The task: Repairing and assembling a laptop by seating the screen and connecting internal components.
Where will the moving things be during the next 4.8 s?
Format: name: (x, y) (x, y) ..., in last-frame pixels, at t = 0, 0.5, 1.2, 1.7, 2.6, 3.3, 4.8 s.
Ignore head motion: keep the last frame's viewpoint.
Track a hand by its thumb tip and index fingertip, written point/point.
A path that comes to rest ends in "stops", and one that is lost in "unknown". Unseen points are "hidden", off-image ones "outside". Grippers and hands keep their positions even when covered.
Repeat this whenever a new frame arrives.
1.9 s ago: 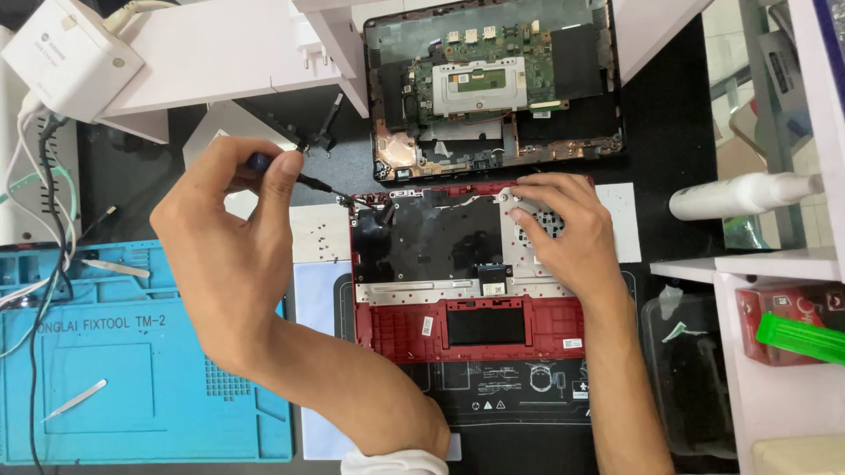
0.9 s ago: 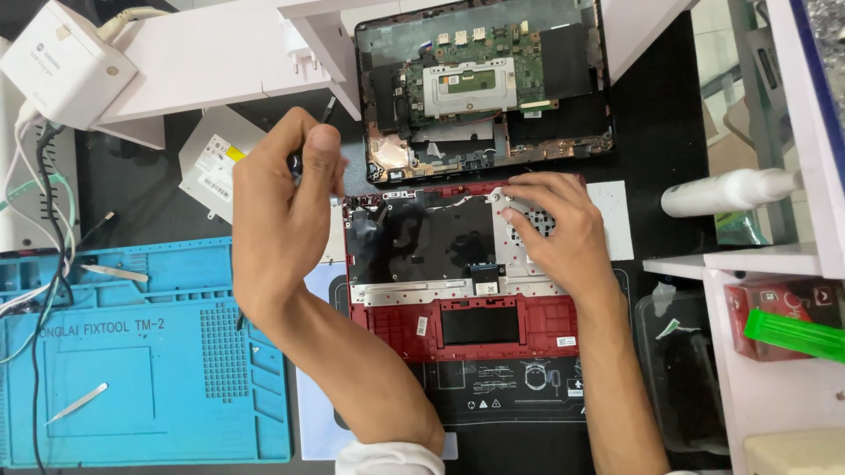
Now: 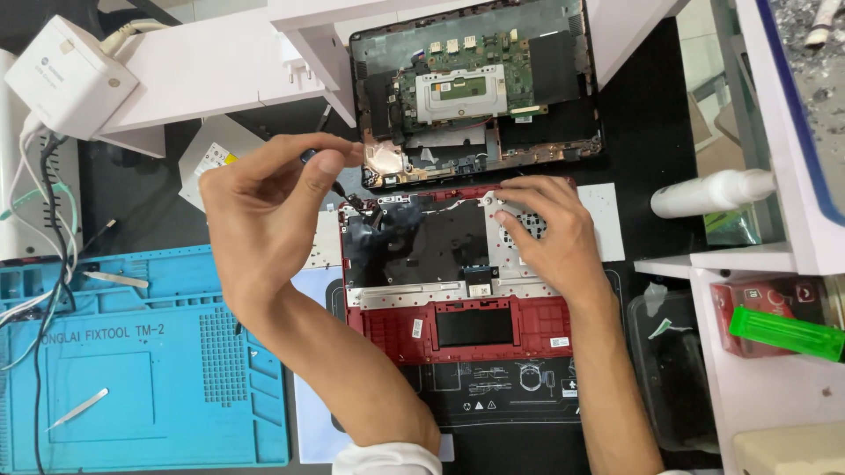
black precision screwdriver with blue cap: (335, 187) (305, 192) (316, 185) (299, 195) (300, 197) (308, 194) (302, 190)
left hand: (340, 149)/(342, 140) (283, 157)/(274, 130) (303, 152)/(284, 151) (292, 158)/(281, 140) (274, 187)/(281, 150) (290, 177)/(290, 153) (285, 159)/(286, 166)

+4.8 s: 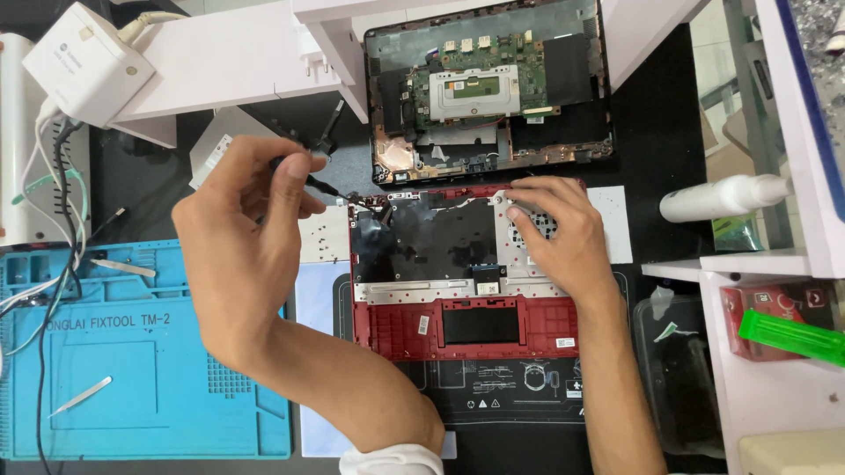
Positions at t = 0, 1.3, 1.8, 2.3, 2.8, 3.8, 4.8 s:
black precision screwdriver with blue cap: (317, 185) (291, 214) (184, 231) (196, 224) (263, 193) (274, 191) (294, 184)
left hand: (302, 153)/(302, 160) (252, 165)/(239, 166) (103, 193)/(111, 208) (124, 176)/(129, 192) (229, 149)/(219, 155) (235, 148)/(231, 150) (268, 160)/(255, 159)
right hand: (511, 212)/(511, 194) (370, 257)/(370, 232) (328, 262)/(334, 259) (333, 256)/(330, 247) (406, 245)/(406, 219) stops

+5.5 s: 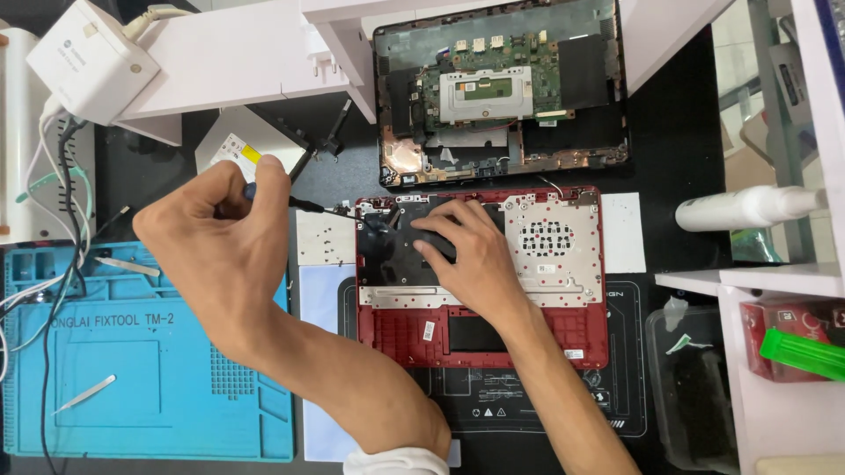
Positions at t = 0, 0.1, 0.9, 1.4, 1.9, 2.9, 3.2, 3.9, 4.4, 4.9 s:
left hand: (264, 163)/(234, 227) (261, 165)/(232, 231) (262, 160)/(239, 210) (257, 162)/(252, 147) (268, 175)/(258, 172) (264, 170)/(287, 154) (282, 173)/(271, 169) (277, 156)/(229, 222) (259, 145)/(248, 191) (283, 159)/(243, 206)

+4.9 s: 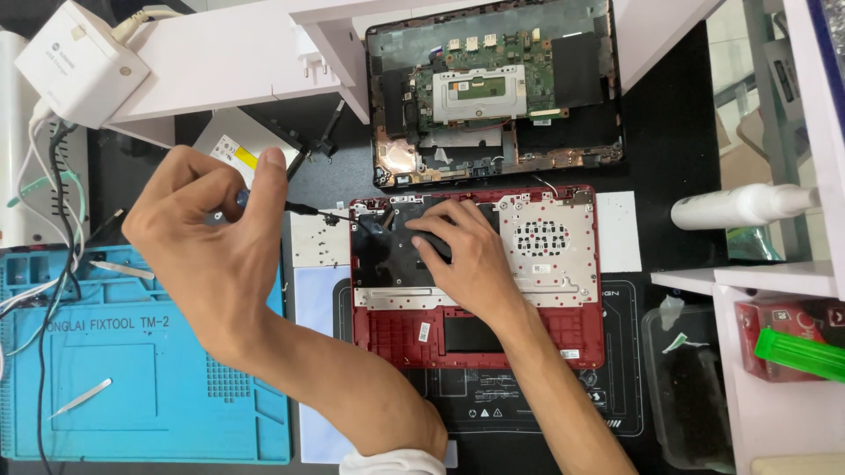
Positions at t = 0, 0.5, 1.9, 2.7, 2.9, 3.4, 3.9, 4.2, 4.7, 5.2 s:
black precision screwdriver with blue cap: (297, 208) (307, 199) (310, 181) (319, 182) (316, 178) (294, 181) (304, 167) (292, 175) (280, 189) (281, 197)
left hand: (273, 158)/(233, 207) (296, 143)/(272, 201) (292, 161)/(277, 149) (302, 168)/(295, 156) (310, 142)/(268, 170) (259, 114)/(259, 167) (259, 118)/(301, 127) (244, 123)/(276, 125) (257, 139)/(240, 160) (256, 171)/(240, 175)

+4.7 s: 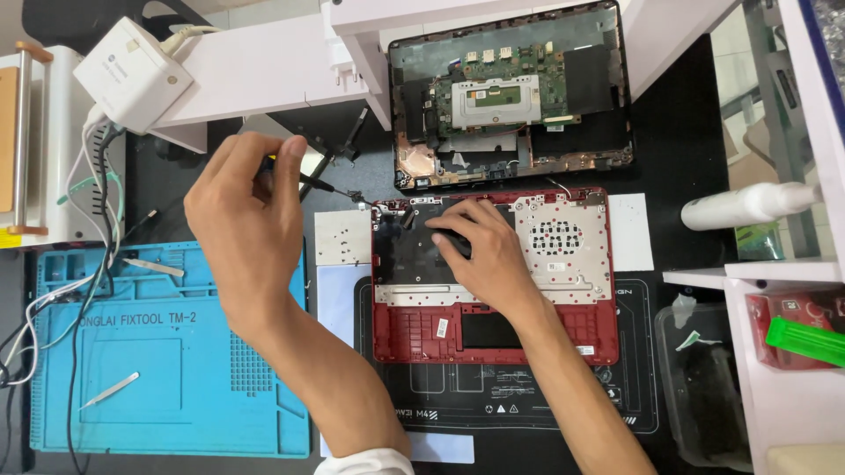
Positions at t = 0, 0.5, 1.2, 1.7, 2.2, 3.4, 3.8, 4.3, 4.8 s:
black precision screwdriver with blue cap: (318, 185) (318, 192) (322, 206) (324, 202) (316, 204) (308, 213) (286, 237) (248, 261) (240, 259)
left hand: (300, 137)/(282, 158) (297, 167)/(281, 172) (322, 187)/(280, 211) (316, 192)/(304, 195) (309, 167)/(280, 204) (304, 204)/(282, 207) (269, 231)/(252, 228) (221, 255)/(210, 255) (218, 255)/(204, 258)
right hand: (438, 238)/(433, 225) (439, 238)/(434, 225) (440, 238)/(435, 225) (439, 237)/(434, 224) (438, 237)/(434, 225) (439, 237)/(434, 224) (417, 253)/(414, 219) (358, 249)/(362, 243) (356, 256)/(355, 249)

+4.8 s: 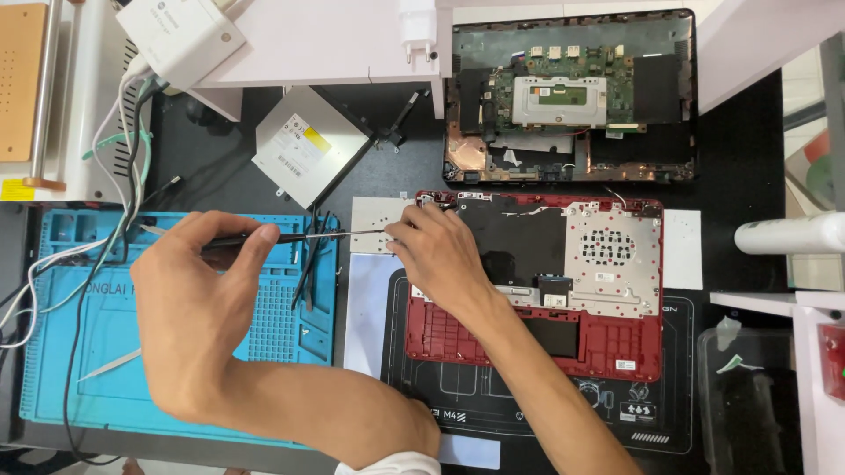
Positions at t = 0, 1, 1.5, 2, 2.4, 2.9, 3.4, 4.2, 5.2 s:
black precision screwdriver with blue cap: (291, 237) (355, 201) (363, 199) (379, 202) (386, 201) (384, 201) (377, 213) (348, 238) (297, 217)
left hand: (270, 230)/(253, 232) (343, 189)/(328, 183) (355, 187)/(340, 179) (386, 176)/(350, 198) (396, 205)/(372, 182) (392, 196)/(365, 186) (381, 216)/(349, 195) (340, 233)/(318, 225) (283, 222)/(267, 208)
right hand: (395, 245)/(395, 238) (446, 249)/(436, 214) (446, 249)/(434, 216) (448, 249)/(436, 215) (447, 249)/(436, 215) (447, 249)/(436, 216) (446, 250)/(436, 215) (430, 252)/(432, 244) (547, 251)/(557, 202)

